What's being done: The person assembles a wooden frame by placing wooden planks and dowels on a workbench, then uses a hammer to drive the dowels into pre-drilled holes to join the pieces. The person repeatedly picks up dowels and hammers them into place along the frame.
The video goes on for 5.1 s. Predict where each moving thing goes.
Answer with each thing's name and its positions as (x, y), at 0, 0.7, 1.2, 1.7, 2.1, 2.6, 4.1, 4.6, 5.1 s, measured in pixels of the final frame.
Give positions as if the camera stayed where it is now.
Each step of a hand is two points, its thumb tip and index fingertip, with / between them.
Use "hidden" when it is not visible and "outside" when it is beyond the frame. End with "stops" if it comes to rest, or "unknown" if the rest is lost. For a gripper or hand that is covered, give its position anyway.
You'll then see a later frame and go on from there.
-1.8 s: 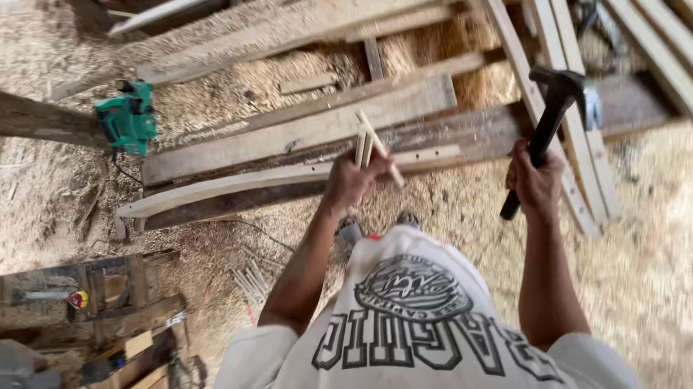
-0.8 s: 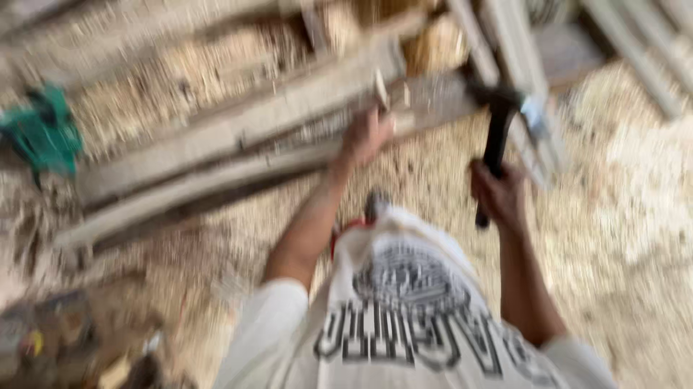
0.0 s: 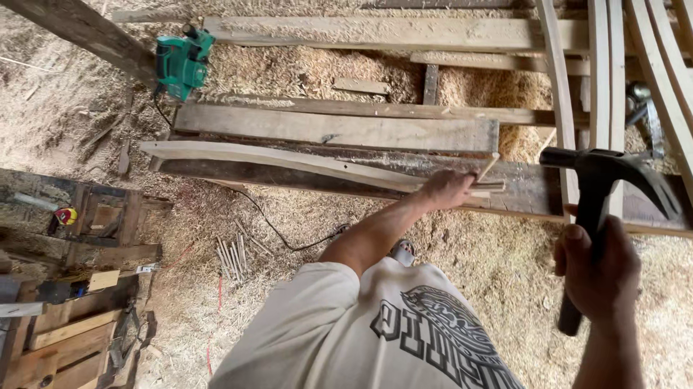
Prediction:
black claw hammer: (592, 211) (578, 174) (563, 190) (537, 193) (527, 195) hidden (552, 220) (487, 228) (499, 227)
wooden dowel: (486, 170) (492, 173) (487, 178) (487, 168) (476, 176) hidden (475, 161) (477, 175) (477, 175)
wooden dowel: (487, 187) (492, 188) (493, 182) (494, 176) hidden hidden (470, 171) (454, 200) (464, 200)
wooden dowel: (485, 190) (490, 190) (491, 184) (492, 178) hidden hidden (469, 174) (446, 185) (443, 194)
wooden dowel: (481, 194) (485, 194) (487, 187) (490, 180) hidden hidden (467, 170) (442, 185) (438, 195)
left hand: (479, 185)/(481, 170) (478, 186)/(483, 169) (476, 195)/(480, 184) (489, 176)/(494, 167) (485, 187)/(497, 174) (468, 188)/(472, 181) (466, 190)/(462, 167) (455, 176)/(466, 189) (460, 184)/(465, 198)
right hand: (575, 228)/(568, 220) (559, 186)/(574, 188) (543, 206)/(559, 206) (529, 207)/(541, 210) (524, 212)/(538, 211) unknown

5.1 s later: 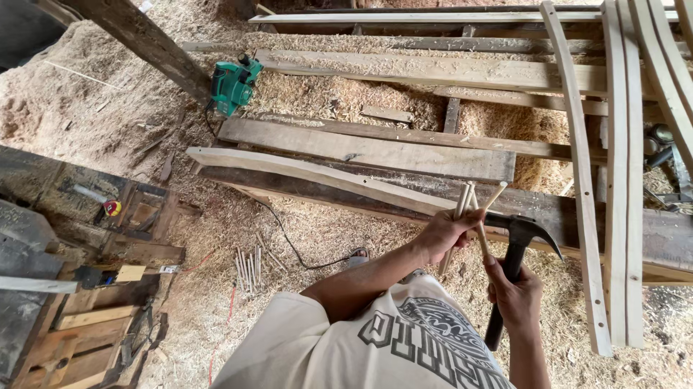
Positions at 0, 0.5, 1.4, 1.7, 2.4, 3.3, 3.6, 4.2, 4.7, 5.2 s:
black claw hammer: (513, 259) (535, 267) outside outside (479, 300) (531, 231) (533, 216) (531, 233) (556, 236) (522, 274)
wooden dowel: (480, 229) (484, 228) (544, 388) (499, 339) (471, 194) (490, 208) (497, 210) (500, 213) (476, 208) (486, 224)
wooden dowel: (459, 221) (454, 225) (510, 341) (496, 285) (480, 196) (482, 217) (487, 220) (498, 223) hidden hidden
wooden dowel: (454, 221) (449, 224) (507, 336) (493, 281) (477, 195) (478, 220) (483, 223) (495, 224) hidden hidden
left hand: (477, 213)/(480, 227) (475, 211)/(477, 221) (538, 347)/(535, 360) (496, 311)/(482, 312) (476, 201)/(476, 195) (479, 219)/(482, 217) (485, 221)/(485, 219) (489, 227)/(497, 222) (488, 223)/(512, 223) (483, 235)/(495, 222)
right hand: (491, 262)/(487, 271) (511, 268)/(506, 265) outside outside (455, 283)/(453, 283) (507, 231)/(520, 241) (511, 221)/(531, 229) (512, 245)/(528, 258) (518, 237)/(536, 243) (487, 248)/(507, 258)

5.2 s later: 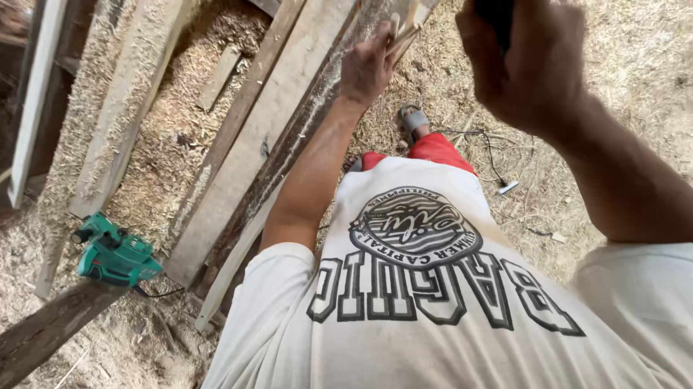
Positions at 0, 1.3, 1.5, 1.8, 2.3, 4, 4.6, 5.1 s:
black claw hammer: (496, 19) outside (444, 0) (455, 53) (516, 81) (360, 172) (300, 152) (305, 140)
wooden dowel: (394, 26) (392, 5) (390, 6) (380, 2) (382, 25) stops
wooden dowel: hidden hidden hidden hidden (341, 196) hidden (259, 185) (256, 195)
left hand: (404, 35)/(396, 13) (407, 22)/(401, 17) (406, 27)/(401, 2) (402, 38)/(392, 15) (312, 148)/(331, 144) unknown
right hand: (446, 47)/(466, 29) (443, 8)/(465, 10) (441, 26)/(460, 30) (444, 72)/(456, 91) (509, 86)/(501, 105) (333, 181)/(335, 172) (306, 163)/(321, 152) (310, 160)/(323, 152)

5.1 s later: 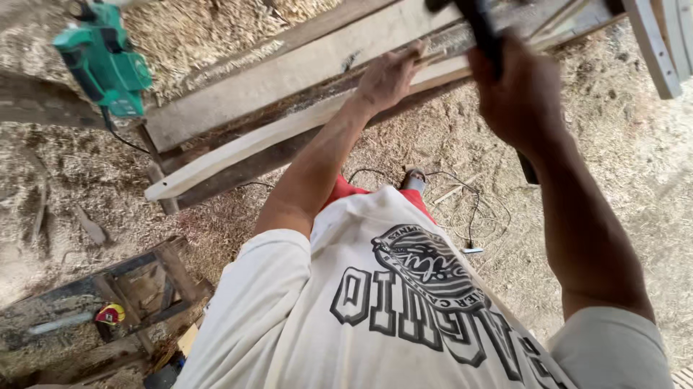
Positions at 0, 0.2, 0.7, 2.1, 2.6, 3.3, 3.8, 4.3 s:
black claw hammer: (485, 38) (497, 41) (473, 49) (393, 90) (301, 111) (98, 169) (81, 152) (121, 149)
wooden dowel: hidden hidden hidden (167, 175) (160, 187) (134, 186) (112, 167) (111, 176)
left hand: (421, 62)/(433, 44) (425, 71)/(431, 60) (424, 65)/(429, 50) (156, 167)/(160, 172) (154, 168)/(157, 171) (150, 166)/(139, 163) (151, 165)/(142, 160) (126, 161)/(134, 167)
right hand: (473, 61)/(484, 65) (474, 72)/(483, 74) (463, 67)/(483, 81) (380, 103)/(394, 117) (297, 132)/(319, 135) (36, 177)/(58, 178) (87, 168)/(78, 149) (141, 163)/(148, 154)

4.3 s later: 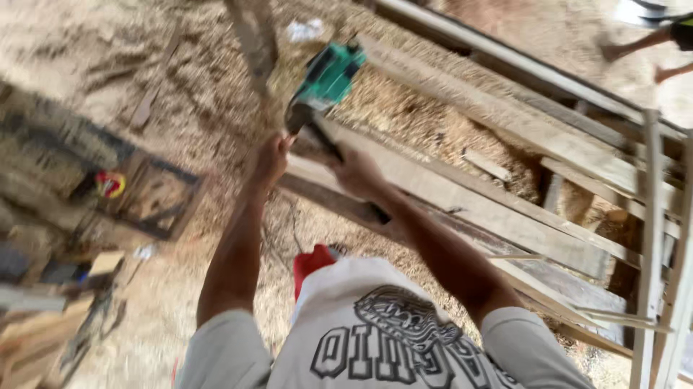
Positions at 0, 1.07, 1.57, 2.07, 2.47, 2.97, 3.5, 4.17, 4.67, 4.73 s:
black claw hammer: (325, 140) (340, 156) (363, 177) (364, 188) (465, 271) outside (513, 353) (559, 310) (536, 311) (544, 307)
wooden dowel: (513, 257) (513, 257) (513, 257) (513, 257) (509, 248) (504, 238) (493, 263) (501, 264) (506, 264) (507, 264)
wooden dowel: (286, 138) hidden hidden hidden (288, 155) stops
right hand: (326, 156)/(329, 154) (331, 154)/(333, 149) (333, 159)/(337, 157) (363, 197)/(365, 200) (453, 286)/(452, 291) outside (488, 357)/(493, 356) (555, 299)/(559, 307) (529, 313)/(533, 322) (532, 322)/(532, 331)

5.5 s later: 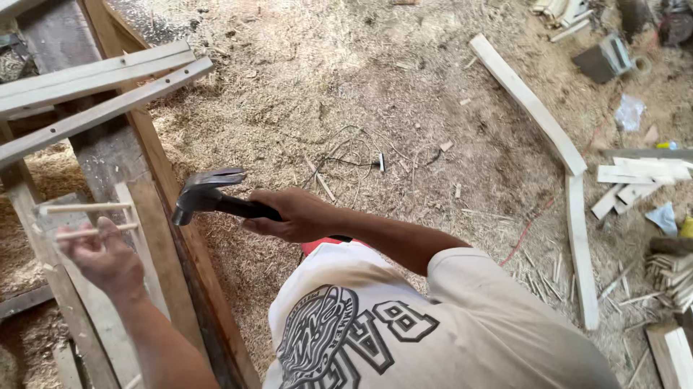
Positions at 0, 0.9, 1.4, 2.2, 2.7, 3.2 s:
black claw hammer: (236, 206) (62, 151) (165, 163) (242, 173) (265, 156) (285, 142)
wooden dowel: (95, 231) (73, 226) (83, 230) (78, 246) (111, 240) hidden
left hand: (103, 220)/(70, 222) (65, 213)/(69, 213) (71, 217)/(64, 217) (98, 229)/(90, 229) (138, 265)/(97, 290) (131, 268)/(121, 272)
right hand: (251, 227)/(255, 222) outside unknown

